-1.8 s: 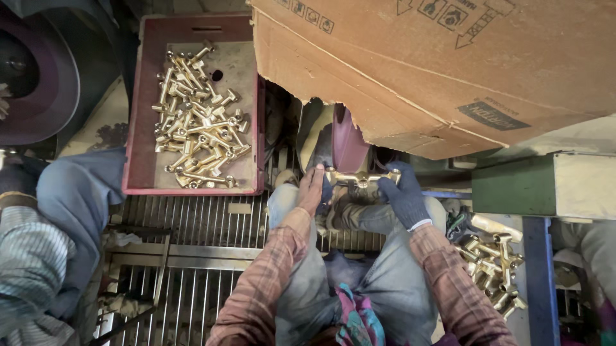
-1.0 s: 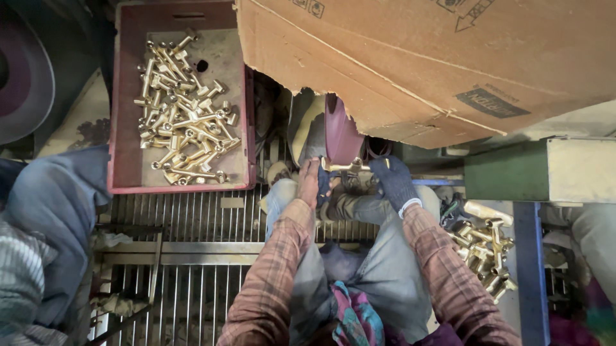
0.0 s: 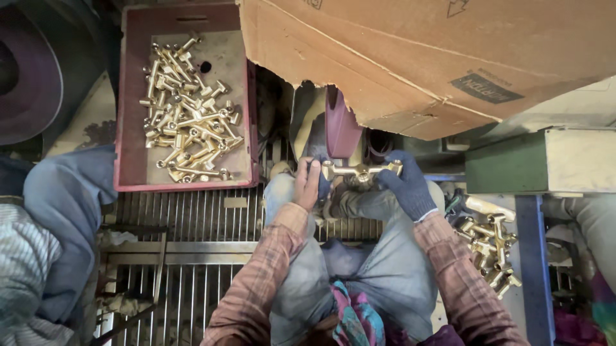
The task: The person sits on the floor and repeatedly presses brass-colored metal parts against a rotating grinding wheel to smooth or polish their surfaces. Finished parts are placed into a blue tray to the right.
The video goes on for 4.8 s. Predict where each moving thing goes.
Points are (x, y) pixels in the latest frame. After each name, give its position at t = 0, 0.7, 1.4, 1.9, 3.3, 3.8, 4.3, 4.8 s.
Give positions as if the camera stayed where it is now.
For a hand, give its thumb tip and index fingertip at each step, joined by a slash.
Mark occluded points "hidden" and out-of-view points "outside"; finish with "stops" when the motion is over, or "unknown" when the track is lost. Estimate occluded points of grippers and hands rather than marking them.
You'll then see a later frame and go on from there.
brass T-shaped pipe fitting: (361, 171) (356, 159) (333, 175) (324, 159) (323, 152) (322, 168) (327, 158) (328, 151)
dark blue cloth pad: (321, 181) (324, 176) (287, 176) (285, 162) (288, 167) (280, 180) (288, 165) (293, 171)
left hand: (316, 163)/(318, 165) (317, 153)/(324, 158) (305, 187)/(296, 165) (290, 144)/(292, 146) (290, 145)/(292, 154) (285, 163)/(285, 161) (296, 146)/(299, 146) (298, 145)/(302, 148)
right hand: (382, 174)/(389, 158) (374, 152)/(377, 163) (368, 175)/(363, 156) (357, 161)/(356, 150) (362, 144)/(354, 151) (363, 164)/(355, 162) (366, 158)/(359, 149) (362, 137)/(358, 156)

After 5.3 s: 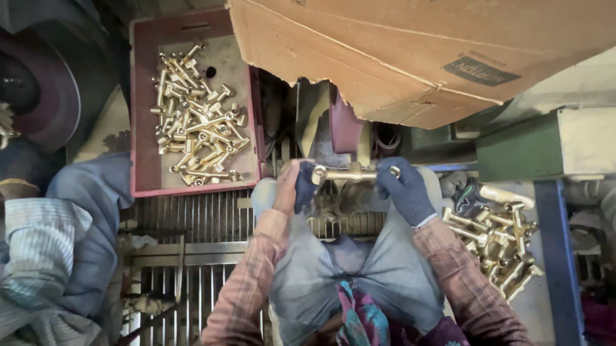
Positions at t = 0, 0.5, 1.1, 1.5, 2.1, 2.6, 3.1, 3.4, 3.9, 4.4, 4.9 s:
brass T-shaped pipe fitting: (354, 174) (358, 156) (359, 153) (357, 152) (362, 160) (358, 152) (356, 153) (346, 173) (327, 154) (323, 152) (324, 150)
dark blue cloth pad: (305, 185) (323, 170) (329, 171) (331, 170) (320, 168) (328, 168) (327, 171) (303, 183) (286, 163) (291, 161) (293, 161)
left hand: (293, 159)/(310, 161) (314, 147)/(320, 157) (318, 145)/(324, 152) (320, 145)/(325, 153) (315, 153)/(317, 150) (319, 143)/(324, 148) (319, 143)/(330, 152) (308, 173)/(310, 164) (291, 146)/(295, 146) (283, 137)/(292, 143) (289, 148)/(294, 142)
right hand: (382, 175)/(380, 169) (380, 155)/(382, 143) (378, 141)/(377, 146) (379, 144)/(375, 149) (386, 163)/(390, 148) (377, 147)/(379, 142) (373, 140)/(373, 152) (382, 176)/(374, 164) (359, 155)/(355, 138) (355, 151)/(352, 142) (356, 146)/(351, 140)

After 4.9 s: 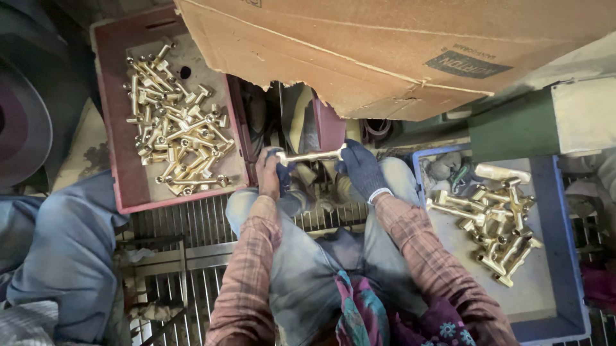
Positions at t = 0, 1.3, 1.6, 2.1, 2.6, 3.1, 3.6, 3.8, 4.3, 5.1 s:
brass T-shaped pipe fitting: (312, 156) (332, 232) (350, 243) (345, 219) (351, 171) (344, 156) (344, 156) (344, 154) (351, 169) (345, 156)
dark blue cloth pad: (281, 169) (287, 256) (261, 231) (275, 226) (306, 181) (313, 170) (318, 176) (319, 174) (310, 183) (311, 175)
left hand: (275, 156)/(280, 150) (295, 246)/(293, 234) (274, 239)/(251, 226) (287, 225)/(281, 211) (306, 165)/(314, 164) (306, 151)/(313, 154) (309, 151)/(315, 155) (308, 151)/(319, 157) (306, 169)/(310, 169) (302, 148)/(316, 155)
right hand: (344, 150)/(339, 144) (349, 215)/(340, 212) (347, 263)/(338, 226) (367, 239)/(366, 222) (369, 177)/(374, 156) (359, 156)/(365, 149) (357, 149)/(359, 151) (358, 146)/(366, 150) (371, 173)/(374, 159) (359, 144)/(363, 155)

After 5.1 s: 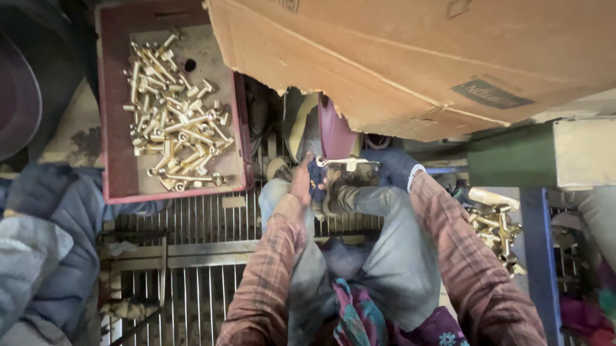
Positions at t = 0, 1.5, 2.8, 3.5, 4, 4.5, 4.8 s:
brass T-shaped pipe fitting: (350, 161) (328, 181) (318, 160) (320, 161) (321, 165) (352, 186) (354, 166)
dark blue cloth pad: (316, 178) (281, 185) (285, 177) (281, 173) (284, 185) (308, 186) (313, 175)
left hand: (308, 151)/(322, 159) (302, 187)/(293, 170) (288, 146)/(287, 160) (288, 156)/(290, 149) (290, 162)/(293, 164) (306, 165)/(316, 165) (308, 152)/(316, 156)
right hand: (366, 151)/(368, 162) (368, 184)/(359, 167) (350, 148)/(344, 156) (359, 154)/(350, 149) (356, 147)/(352, 160) (377, 177)/(374, 178) (376, 167)/(379, 154)

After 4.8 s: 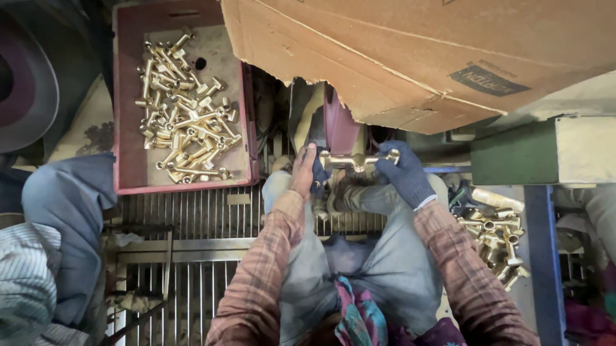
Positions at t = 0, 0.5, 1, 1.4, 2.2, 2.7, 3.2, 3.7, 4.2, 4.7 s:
brass T-shaped pipe fitting: (358, 161) (357, 155) (356, 154) (363, 166) (355, 163) (330, 164) (319, 157) (320, 149) (315, 153) (323, 163)
dark blue cloth pad: (317, 169) (324, 171) (325, 174) (319, 175) (318, 180) (283, 168) (281, 162) (286, 164) (281, 169) (280, 167)
left hand: (312, 146)/(320, 151) (315, 143)/(321, 151) (318, 148)/(327, 155) (313, 157)/(317, 160) (322, 156)/(326, 164) (298, 167)/(292, 153) (292, 150)/(289, 146) (295, 140)/(294, 147) (288, 138)/(287, 151) (294, 160)/(291, 150)
right hand: (381, 162)/(384, 149) (374, 151)/(376, 149) (374, 148)/(374, 157) (385, 169)/(391, 155) (373, 154)/(373, 164) (366, 164)/(364, 146) (353, 154)/(350, 142) (357, 143)/(350, 142) (354, 144)/(345, 150) (364, 163)/(357, 150)

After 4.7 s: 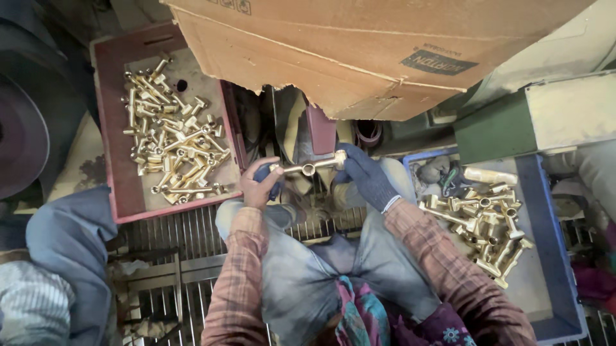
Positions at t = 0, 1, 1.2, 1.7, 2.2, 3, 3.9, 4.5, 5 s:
brass T-shaped pipe fitting: (308, 168) (284, 166) hidden hidden hidden hidden hidden hidden hidden
dark blue cloth pad: (267, 178) (245, 163) (194, 132) (260, 208) (256, 209) (246, 208) (254, 211) (259, 209) (257, 217)
pile of brass fittings: (484, 226) (484, 226) (484, 226) (484, 226) (504, 207) (485, 238) (491, 267) (485, 270) (468, 266)
left hand: (280, 169)/(275, 159) (260, 153)/(251, 145) (215, 128)/(198, 122) (273, 208)/(258, 202) (266, 200)/(253, 199) (262, 194)/(249, 191) (268, 201)/(259, 201) (271, 199)/(260, 201) (265, 204)/(265, 212)
right hand: (346, 163)/(339, 151) (339, 174)/(335, 192) (407, 187)/(394, 191) (487, 265)/(517, 258) (514, 191)/(537, 184) (504, 227)/(509, 223) (527, 258)/(565, 252) (512, 273)/(531, 261) (474, 218)/(482, 205)

